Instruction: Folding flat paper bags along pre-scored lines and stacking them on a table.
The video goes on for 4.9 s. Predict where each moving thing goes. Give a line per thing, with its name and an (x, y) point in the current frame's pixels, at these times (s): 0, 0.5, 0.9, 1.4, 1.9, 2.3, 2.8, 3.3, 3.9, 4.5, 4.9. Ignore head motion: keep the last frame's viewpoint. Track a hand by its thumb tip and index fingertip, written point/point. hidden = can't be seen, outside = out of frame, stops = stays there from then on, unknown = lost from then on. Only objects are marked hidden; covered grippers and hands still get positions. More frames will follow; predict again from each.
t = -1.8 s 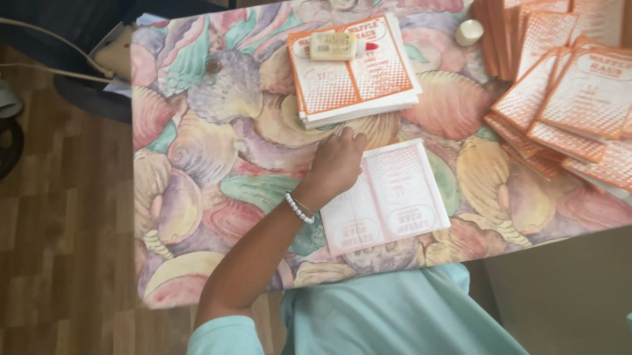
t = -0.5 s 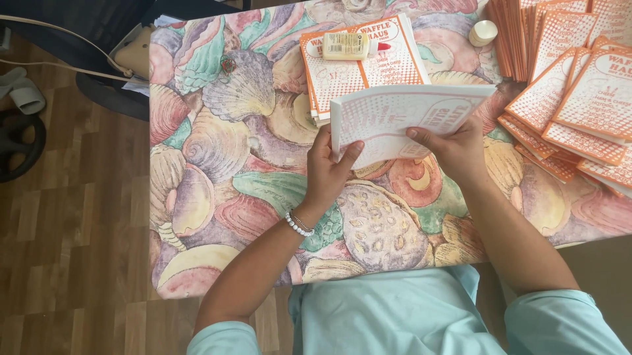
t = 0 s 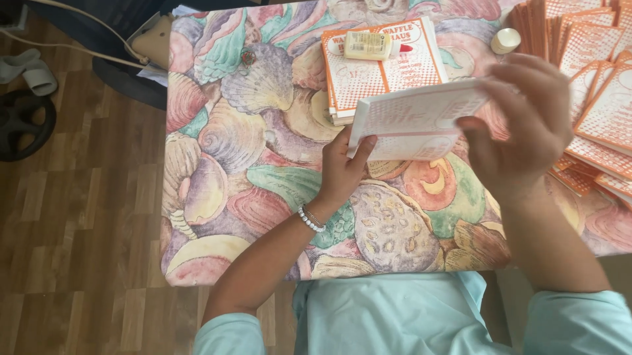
orange and white Waffle Haus paper bag: (415, 120) (395, 140) (402, 194) (393, 200) stops
left hand: (373, 139)/(372, 134) (374, 142)/(377, 135) (334, 165)/(337, 157) (352, 183)/(344, 158) (352, 181)/(344, 151) (352, 184)/(342, 140) (354, 183)/(344, 153) (350, 184)/(343, 148) (361, 179)/(366, 151) (378, 170)/(376, 146) (382, 174)/(375, 147)
right hand: (463, 126)/(479, 85) (368, 95)/(378, 97) (361, 133)/(356, 129) (350, 151)/(349, 141) (353, 149)/(350, 142) (353, 150)/(351, 146) (373, 160)/(377, 159) (373, 160)/(368, 156) (394, 159)/(390, 160) (431, 158)/(420, 156) (432, 153)/(426, 154)

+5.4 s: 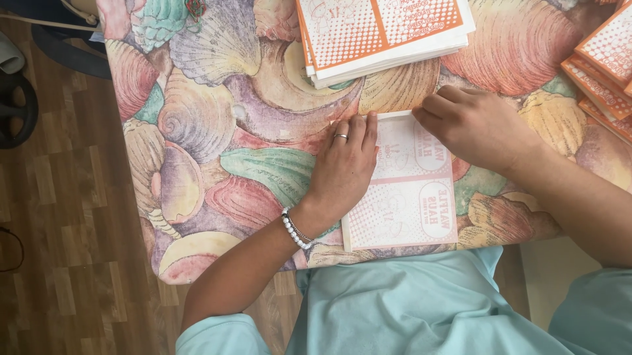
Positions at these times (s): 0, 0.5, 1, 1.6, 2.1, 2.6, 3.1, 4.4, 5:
orange and white Waffle Haus paper bag: (398, 178) (397, 178) (399, 178) (399, 178) (398, 179) (400, 182) (399, 181) (433, 98) (428, 101)
left hand: (372, 145)/(373, 113) (375, 146)/(379, 111) (374, 146)/(377, 112) (373, 145)/(381, 115) (375, 147)/(381, 112) (355, 144)/(358, 126) (357, 139)/(358, 125) (359, 108)/(349, 72) (353, 109)/(354, 99)
right hand: (434, 109)/(431, 118) (439, 119)/(432, 126) (431, 123)/(403, 114) (431, 119)/(412, 113) (486, 115)/(480, 126) (416, 129)/(415, 129) (380, 134)/(379, 134) (447, 88)/(461, 79) (445, 98)/(457, 83)

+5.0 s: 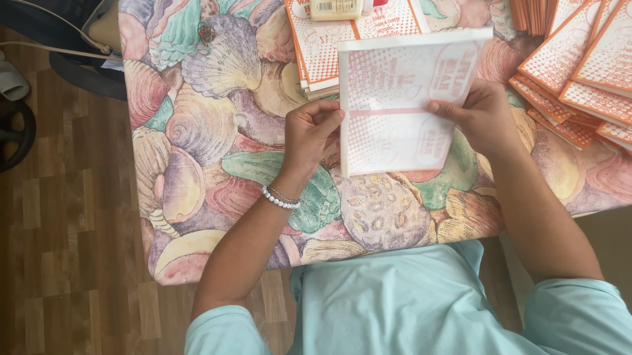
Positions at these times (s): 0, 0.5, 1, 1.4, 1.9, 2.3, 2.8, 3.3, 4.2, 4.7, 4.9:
orange and white Waffle Haus paper bag: (405, 106) (401, 131) (383, 124) (411, 97) (415, 105) (419, 108) (420, 110) (401, 108) (379, 113) (401, 106) (403, 105)
left hand: (343, 114)/(343, 106) (330, 96)/(329, 102) (364, 91)/(364, 72) (405, 95)/(393, 41) (405, 76)/(415, 58) (411, 85)/(415, 66) (412, 86)/(414, 72) (396, 86)/(395, 78) (377, 86)/(375, 89) (386, 84)/(384, 84) (388, 84)/(389, 81)
right hand: (418, 103)/(427, 92) (433, 112)/(428, 106) (404, 133)/(411, 42) (412, 100)/(438, 42) (417, 91)/(433, 62) (420, 91)/(435, 82) (425, 93)/(441, 84) (433, 93)/(450, 93) (407, 142)/(415, 117) (461, 96)/(464, 72) (465, 93)/(470, 82)

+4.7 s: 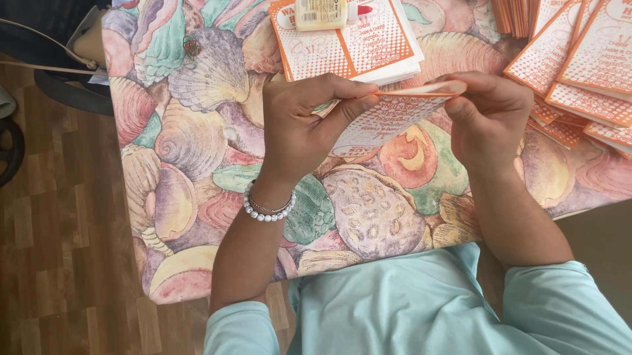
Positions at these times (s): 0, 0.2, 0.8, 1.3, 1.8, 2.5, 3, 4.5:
orange and white Waffle Haus paper bag: (390, 115) (392, 115) (396, 127) (419, 143) (355, 130) (344, 149) stops
left hand: (373, 96)/(371, 96) (374, 96)/(375, 93) (375, 99)/(371, 96) (385, 105)/(383, 103) (308, 135)/(290, 119) (327, 175)/(333, 149) (331, 177)/(334, 146) (322, 175)/(323, 137)
right hand: (449, 103)/(451, 79) (453, 100)/(457, 88) (470, 103)/(475, 91) (455, 65)/(456, 65) (327, 172)/(331, 161) (335, 184)/(336, 183) (340, 181)/(339, 182) (340, 182)/(339, 182)

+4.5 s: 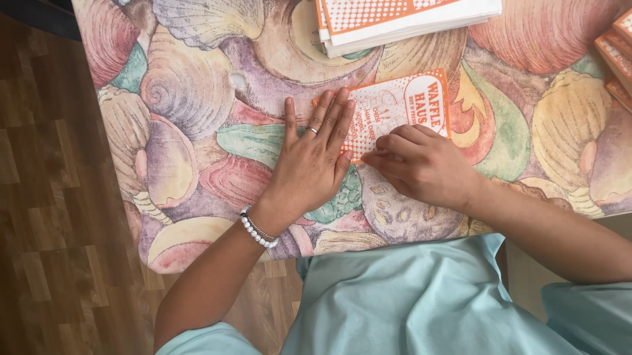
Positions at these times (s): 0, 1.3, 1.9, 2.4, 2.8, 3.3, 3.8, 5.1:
left hand: (350, 150)/(356, 101) (342, 160)/(360, 120) (341, 162)/(358, 121) (341, 162)/(358, 125) (344, 159)/(360, 121) (347, 164)/(362, 118) (352, 160)/(362, 116) (345, 165)/(360, 121)
right hand: (373, 160)/(371, 161) (423, 153)/(413, 151) (403, 155)/(387, 156) (430, 149)/(423, 146) (430, 149)/(421, 145) (380, 98)/(375, 94) (479, 73)/(466, 86) (427, 88)/(419, 80)

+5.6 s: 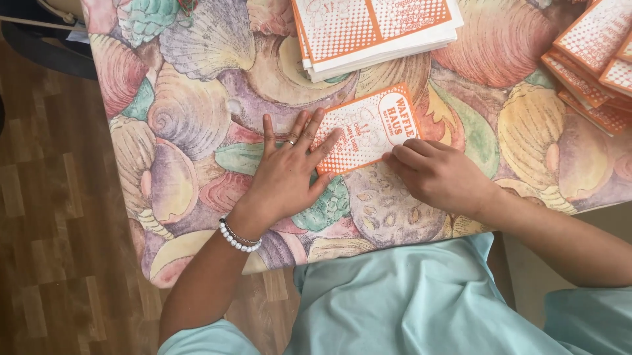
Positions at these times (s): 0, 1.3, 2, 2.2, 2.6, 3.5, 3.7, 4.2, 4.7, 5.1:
orange and white Waffle Haus paper bag: (361, 130) (392, 166) (435, 98) (481, 88) outside outside stops
orange and white Waffle Haus paper bag: (373, 14) (373, 14) (373, 14) (373, 14) (373, 14) outside outside stops
left hand: (331, 174)/(340, 131) (366, 131)/(356, 124) (369, 105)/(358, 113) (397, 128)/(381, 122) (344, 71)/(326, 35) (320, 34)/(286, 2) (323, 38)/(294, 25) (321, 50)/(296, 18) (317, 33)/(309, 12) (315, 44)/(305, 40)
right hand: (397, 163)/(395, 161) (364, 142)/(366, 99) (437, 100)/(463, 45) (475, 72)/outside outside (336, 40)/(338, 32) (340, 27)/(345, 9) (342, 25)/(352, 13) (333, 43)/(335, 33) (333, 27)/(339, 25)

